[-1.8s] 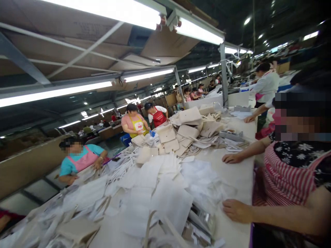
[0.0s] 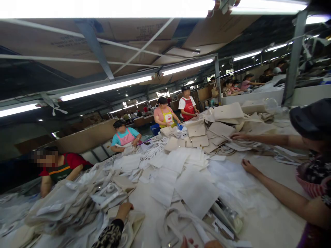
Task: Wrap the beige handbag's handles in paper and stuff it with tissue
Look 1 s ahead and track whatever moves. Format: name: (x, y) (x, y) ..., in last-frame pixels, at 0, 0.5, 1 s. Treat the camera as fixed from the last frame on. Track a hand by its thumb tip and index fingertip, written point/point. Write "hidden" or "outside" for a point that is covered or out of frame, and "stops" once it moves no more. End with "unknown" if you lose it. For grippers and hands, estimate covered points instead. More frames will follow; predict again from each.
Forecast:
beige handbag: (180, 229) (178, 229) (183, 237)
left hand: (135, 195)/(136, 205) (174, 223)/(173, 219) (172, 228)/(168, 223)

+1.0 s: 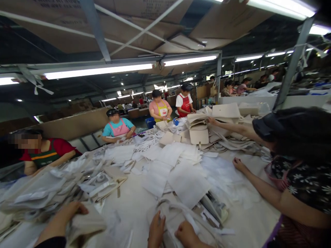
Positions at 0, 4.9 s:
beige handbag: (173, 226) outside
white tissue sheet: (189, 183) (187, 218)
left hand: (163, 218)/(160, 213) outside
right hand: (179, 235)/(178, 235) (183, 189)/(183, 189)

